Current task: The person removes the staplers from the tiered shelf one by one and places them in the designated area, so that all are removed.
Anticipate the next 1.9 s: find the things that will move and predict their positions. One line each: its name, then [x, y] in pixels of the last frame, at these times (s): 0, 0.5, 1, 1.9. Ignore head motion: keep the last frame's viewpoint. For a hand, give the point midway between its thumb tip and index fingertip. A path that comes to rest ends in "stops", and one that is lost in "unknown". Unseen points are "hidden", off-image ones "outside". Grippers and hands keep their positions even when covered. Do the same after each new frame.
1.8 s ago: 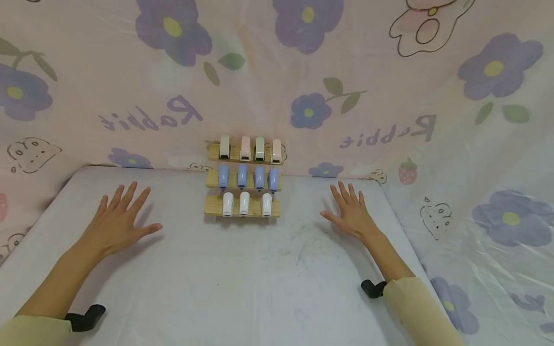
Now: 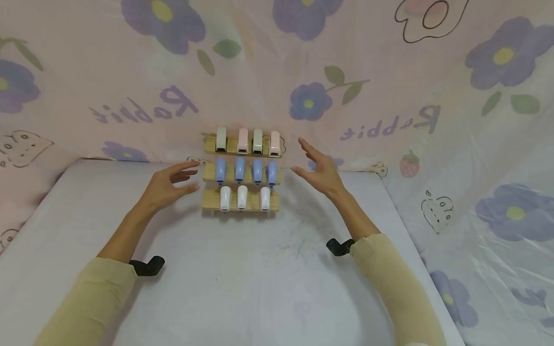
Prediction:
left hand: [199, 175] [208, 173] [212, 173] [214, 171]
right hand: [298, 153] [287, 146] [279, 141] [277, 141]

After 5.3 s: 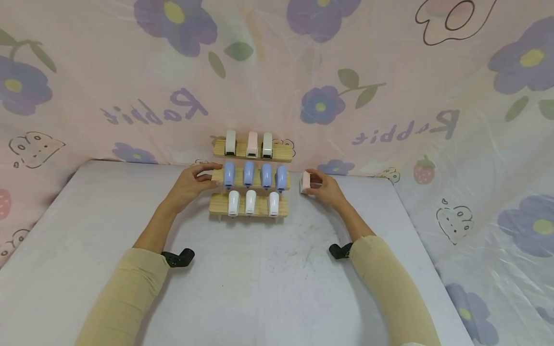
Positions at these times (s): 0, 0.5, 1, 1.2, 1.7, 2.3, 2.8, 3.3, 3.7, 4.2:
right hand: [307, 181] [307, 181] [307, 178] [309, 173] [312, 161] [304, 150] [292, 145] [278, 143] [270, 142] [269, 142]

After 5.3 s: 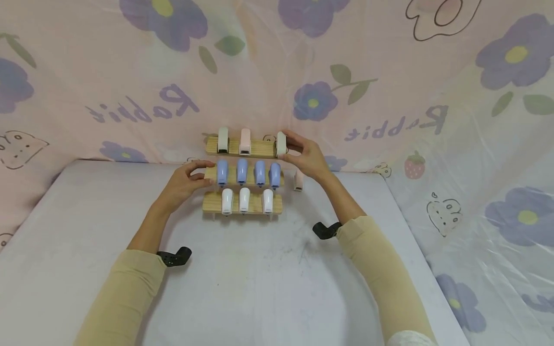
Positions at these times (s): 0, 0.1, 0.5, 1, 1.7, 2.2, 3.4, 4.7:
pale green mini stapler: [280, 144] [284, 145] [294, 146] [303, 154] [310, 167] [310, 174] [308, 180] [307, 184]
right hand: [283, 143] [286, 143] [296, 145] [306, 153] [314, 166] [313, 172] [310, 179] [308, 160]

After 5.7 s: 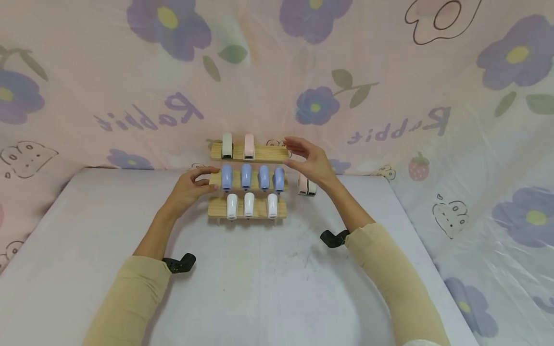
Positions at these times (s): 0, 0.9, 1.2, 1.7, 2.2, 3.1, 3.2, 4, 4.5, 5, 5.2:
pink mini stapler: [248, 147] [248, 147] [248, 147] [249, 145] [251, 146] [267, 146] [269, 146] [286, 147] [299, 150] [309, 160] [312, 161]
right hand: [287, 149] [260, 141] [255, 141] [249, 144] [251, 143] [268, 143] [270, 143] [289, 144] [302, 148] [311, 157] [314, 161]

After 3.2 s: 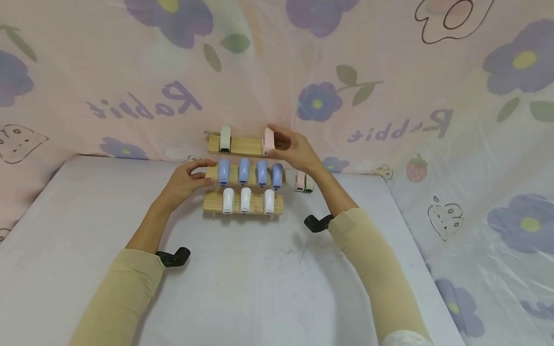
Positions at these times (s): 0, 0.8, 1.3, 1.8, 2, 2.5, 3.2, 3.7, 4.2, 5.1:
pink mini stapler: [268, 141] [286, 143] [299, 147] [308, 157] [311, 158] [316, 167] [321, 178] [320, 182] stops
right hand: [270, 138] [288, 140] [301, 144] [311, 154] [313, 158] [320, 165] [324, 174] [323, 180] [320, 181] [323, 174]

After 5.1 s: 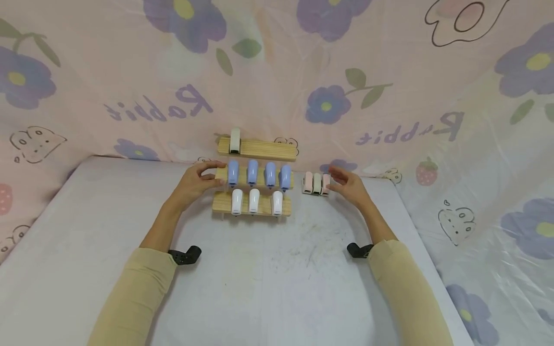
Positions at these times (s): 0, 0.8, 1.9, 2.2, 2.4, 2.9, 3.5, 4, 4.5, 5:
pale green mini stapler: [235, 141] [235, 141] [235, 141] [235, 141] [235, 141] [235, 141] [235, 141] [235, 140] [236, 140] [248, 141]
right hand: [331, 176] [324, 164] [292, 149] [283, 145] [275, 143] [260, 140] [243, 137] [236, 138] [237, 137] [248, 137]

